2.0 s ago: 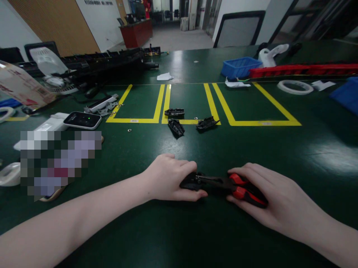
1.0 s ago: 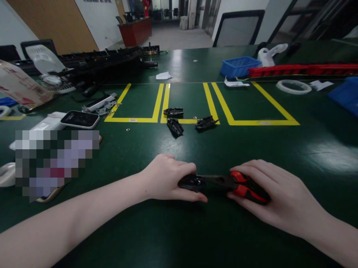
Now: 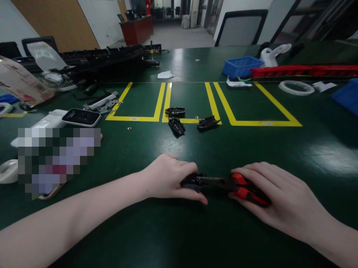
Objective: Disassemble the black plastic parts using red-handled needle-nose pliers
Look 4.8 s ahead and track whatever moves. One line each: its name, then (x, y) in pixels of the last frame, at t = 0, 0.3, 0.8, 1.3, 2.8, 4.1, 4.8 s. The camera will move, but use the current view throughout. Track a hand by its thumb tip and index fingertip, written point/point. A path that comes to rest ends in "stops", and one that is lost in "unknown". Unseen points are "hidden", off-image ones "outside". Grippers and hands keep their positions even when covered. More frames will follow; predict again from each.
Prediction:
red-handled needle-nose pliers: (235, 185) (236, 185) (236, 186) (237, 186) (235, 182) (230, 166) (230, 166)
black plastic part: (191, 181) (191, 181) (193, 179) (193, 181) (193, 179) (188, 171) (188, 172)
left hand: (208, 207)/(191, 179) (205, 205)/(192, 176) (200, 183)/(192, 171) (201, 193)/(194, 174) (208, 204)/(194, 172) (203, 187)/(192, 169) (203, 185)/(191, 168)

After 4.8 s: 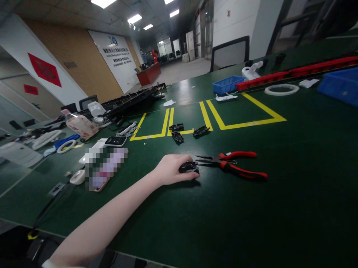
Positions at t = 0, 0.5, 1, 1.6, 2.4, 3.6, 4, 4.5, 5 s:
red-handled needle-nose pliers: (222, 162) (224, 163) (225, 162) (224, 168) (222, 171) (224, 173) (225, 173) stops
black plastic part: (188, 167) (188, 169) (189, 170) (187, 172) (186, 172) (186, 172) (184, 173) stops
left hand: (199, 175)/(191, 166) (199, 176)/(192, 168) (200, 180)/(192, 170) (199, 183)/(191, 173) (198, 183)/(192, 172) (196, 185)/(192, 168) (194, 184)/(190, 171) (194, 184)/(188, 173) (194, 187)/(190, 173)

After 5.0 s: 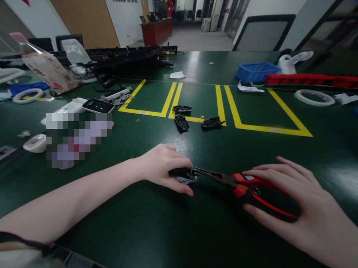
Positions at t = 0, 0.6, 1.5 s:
right hand: (244, 203)/(243, 176) (240, 207)/(239, 182) (246, 214)/(246, 184)

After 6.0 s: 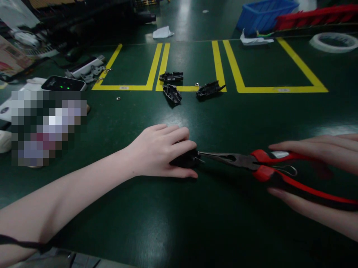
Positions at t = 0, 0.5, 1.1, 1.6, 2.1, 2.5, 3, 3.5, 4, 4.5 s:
red-handled needle-nose pliers: hidden hidden (255, 172) (248, 173) (240, 177) (242, 162) (267, 161) (272, 160) (269, 157) (248, 154)
black plastic part: (184, 159) (184, 161) (181, 158) (181, 158) (181, 158) (181, 158) (181, 158) (181, 158) (181, 158) (182, 151)
small metal clip: hidden (212, 178) hidden hidden hidden hidden (199, 144) (201, 143) (204, 141) (195, 141)
left hand: (198, 174)/(192, 146) (197, 183)/(195, 146) outside outside outside outside (194, 136)/(196, 144) (198, 139)/(199, 148) (196, 137)/(191, 138) (195, 161)/(182, 119)

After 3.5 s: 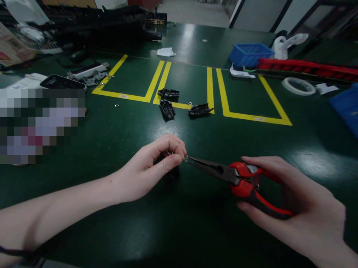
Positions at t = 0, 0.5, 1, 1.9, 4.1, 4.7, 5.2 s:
red-handled needle-nose pliers: (239, 179) (238, 175) (224, 170) (222, 166) hidden (245, 169) (243, 166)
black plastic part: (172, 168) (172, 168) (170, 162) (175, 157) hidden hidden hidden
small metal clip: (186, 158) (189, 155) (183, 154) (185, 151) (194, 148) (199, 147) (199, 146)
left hand: (183, 155)/(183, 163) (181, 153)/(178, 153) (180, 173)/(173, 133) (179, 163)/(178, 147) (190, 146)/(192, 148) stops
right hand: (234, 194)/(240, 160) (234, 191)/(239, 160) (224, 188)/(225, 158) (223, 182)/(225, 159) unknown

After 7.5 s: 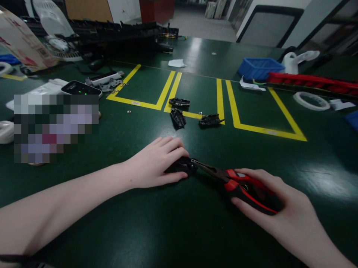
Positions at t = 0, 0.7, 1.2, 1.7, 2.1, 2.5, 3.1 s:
left hand: (186, 173)/(188, 158) (194, 178)/(188, 162) (193, 179)/(189, 167) (192, 180)/(189, 170) (192, 179)/(190, 169) (191, 184)/(188, 168) (191, 186)/(188, 168)
right hand: (232, 198)/(234, 172) (232, 200)/(234, 173) (230, 199)/(231, 174) (232, 199)/(231, 174) (234, 200)/(232, 177) (238, 202)/(233, 178) unknown

